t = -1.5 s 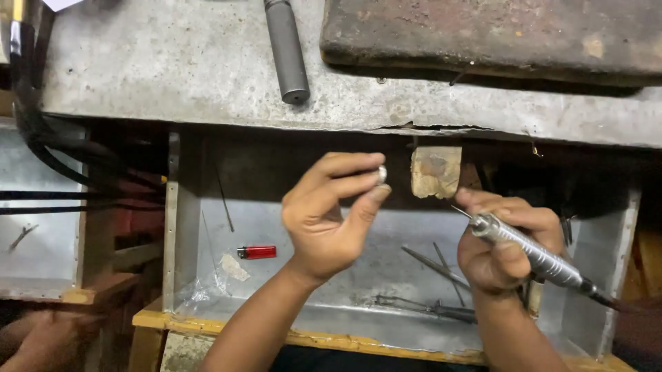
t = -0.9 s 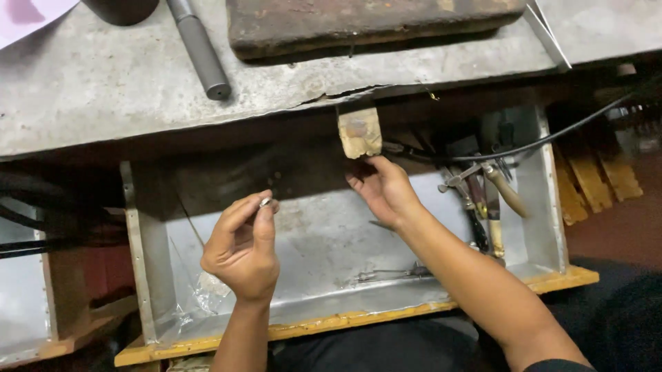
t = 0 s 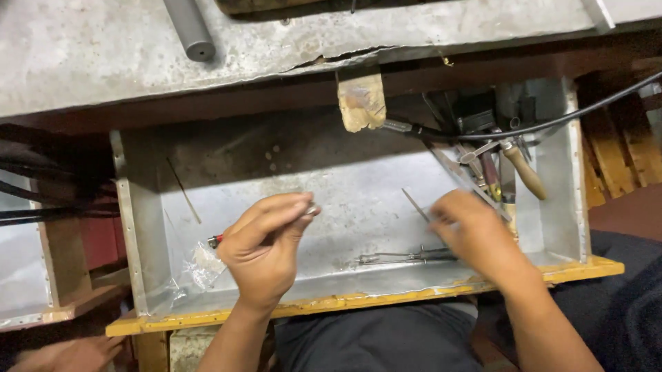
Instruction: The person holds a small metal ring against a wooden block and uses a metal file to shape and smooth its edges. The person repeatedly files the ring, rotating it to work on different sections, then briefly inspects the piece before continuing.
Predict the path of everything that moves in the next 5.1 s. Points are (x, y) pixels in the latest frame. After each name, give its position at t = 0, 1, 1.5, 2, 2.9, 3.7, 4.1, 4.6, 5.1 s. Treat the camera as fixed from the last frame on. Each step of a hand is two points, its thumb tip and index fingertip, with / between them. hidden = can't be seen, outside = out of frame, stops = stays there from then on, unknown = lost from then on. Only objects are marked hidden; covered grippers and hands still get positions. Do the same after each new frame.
small silver ring: (312, 210) (377, 137) (384, 134) (379, 129) (388, 132) (387, 131) (389, 131) stops
thin metal needle file: (426, 217) (409, 153) (397, 135) (390, 136) (385, 137) (398, 151) (398, 120) (384, 133) (393, 128)
left hand: (313, 214)/(308, 208) (383, 154)/(377, 144) (384, 149)/(381, 141) (377, 139)/(368, 130) (380, 136)/(388, 126) (385, 137)/(391, 123) (385, 135)/(390, 122) (387, 139)/(392, 124) (390, 144)/(382, 128)
right hand: (430, 229)/(434, 218) (425, 174)/(437, 165) (418, 167)/(423, 158) (408, 169)/(415, 162) (407, 171)/(411, 167) (421, 188)/(414, 177) (423, 164)/(429, 158) (416, 162)/(405, 164) (413, 167)/(424, 158)

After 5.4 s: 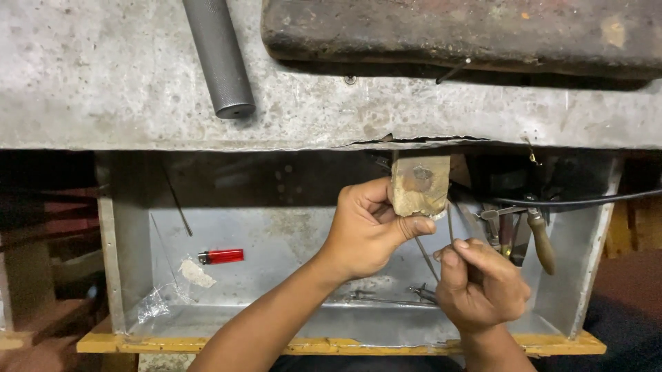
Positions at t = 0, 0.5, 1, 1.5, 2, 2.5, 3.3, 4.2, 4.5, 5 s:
thin metal needle file: (450, 227) (446, 231) (437, 215) (444, 246) (442, 239) (478, 224) (448, 235) (444, 241) (444, 230) (458, 222)
left hand: (433, 226)/(431, 201) (438, 226)/(446, 209) (438, 225)/(444, 210) (436, 225)/(444, 211) (433, 222)/(443, 208) (440, 238)/(439, 208) (442, 239)/(438, 211) (436, 226)/(444, 215) (434, 225)/(442, 213) (437, 228)/(443, 210)
right hand: (451, 255)/(463, 243) (451, 245)/(454, 249) (450, 239)/(455, 239) (452, 269)/(456, 260) (447, 258)/(453, 250) (469, 254)/(491, 234) (447, 261)/(468, 247) (450, 258)/(447, 257) (455, 245)/(447, 251) (462, 252)/(473, 247)

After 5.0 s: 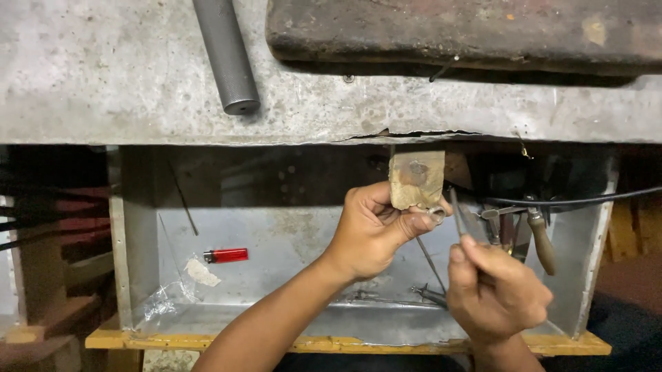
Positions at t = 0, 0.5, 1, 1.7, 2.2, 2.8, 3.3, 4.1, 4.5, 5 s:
small silver ring: (437, 215) (436, 214) (435, 216) (435, 213) (438, 229) (436, 233) (440, 233) stops
thin metal needle file: (457, 217) (430, 203) (443, 239) (435, 210) (461, 220) (462, 222) (464, 214) stops
left hand: (436, 221)/(441, 204) (433, 220)/(438, 208) (434, 219)/(444, 205) (434, 221)/(440, 200) (428, 229)/(431, 232) (419, 230)/(434, 233) (439, 246)/(440, 237) (442, 251)/(441, 244) (444, 255)/(443, 245) (442, 258)/(442, 245)
right hand: (461, 247)/(472, 241) (447, 228)/(445, 227) (452, 263)/(456, 253) (448, 233)/(454, 224) (443, 231)/(456, 219) (443, 236)/(454, 223) (450, 227)/(458, 220) stops

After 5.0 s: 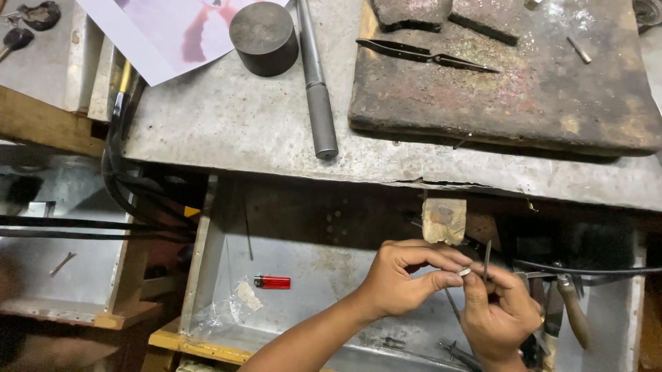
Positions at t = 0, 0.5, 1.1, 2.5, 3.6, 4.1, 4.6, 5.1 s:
small silver ring: (464, 271) (462, 265) (456, 246) stops
thin metal needle file: (453, 305) (453, 305) (453, 305) (467, 278) (463, 269) (465, 273) (465, 271) (471, 269)
left hand: (462, 282)/(462, 272) (460, 276)/(459, 264) (454, 256)/(449, 251) (452, 251)/(460, 243) stops
right hand: (473, 272)/(481, 265) (488, 279)/(493, 257) (487, 294)/(492, 290) (470, 293)/(480, 288) (463, 279)/(471, 276) (465, 287)/(472, 284) (466, 282)/(473, 284) (469, 285)/(481, 282)

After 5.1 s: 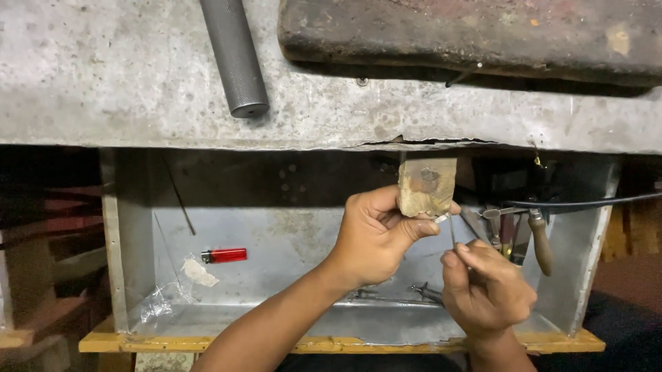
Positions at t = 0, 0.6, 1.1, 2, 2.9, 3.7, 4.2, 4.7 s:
thin metal needle file: (453, 235) (446, 238) (440, 220) (473, 229) (445, 223) (449, 245) (456, 235) (464, 238)
left hand: (442, 225)/(446, 208) (442, 224)/(449, 208) (441, 226)/(445, 207) (443, 224)/(447, 207) (443, 226)/(446, 209) (445, 227)/(446, 207) (444, 229)/(435, 220) (447, 231)/(444, 226)
right hand: (451, 253)/(465, 249) (444, 252)/(451, 251) (443, 242)/(451, 247) (464, 246)/(469, 247) (447, 241)/(455, 242) (450, 257)/(454, 259) (452, 260)/(464, 253) (459, 257)/(474, 251)

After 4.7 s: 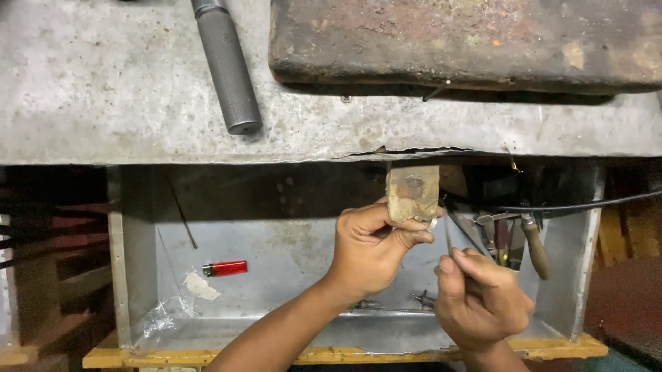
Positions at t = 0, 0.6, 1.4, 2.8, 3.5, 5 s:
thin metal needle file: (448, 240) (461, 229) (437, 243) (437, 244) (438, 245) (426, 222)
left hand: (433, 234)/(430, 230) (435, 239)/(410, 223) (427, 240)/(425, 228) (429, 232)/(432, 214) stops
right hand: (449, 260)/(463, 254) (461, 256)/(475, 251) (441, 260)/(448, 258) (441, 256)/(447, 254) (442, 258)/(447, 261) (435, 240)/(442, 244)

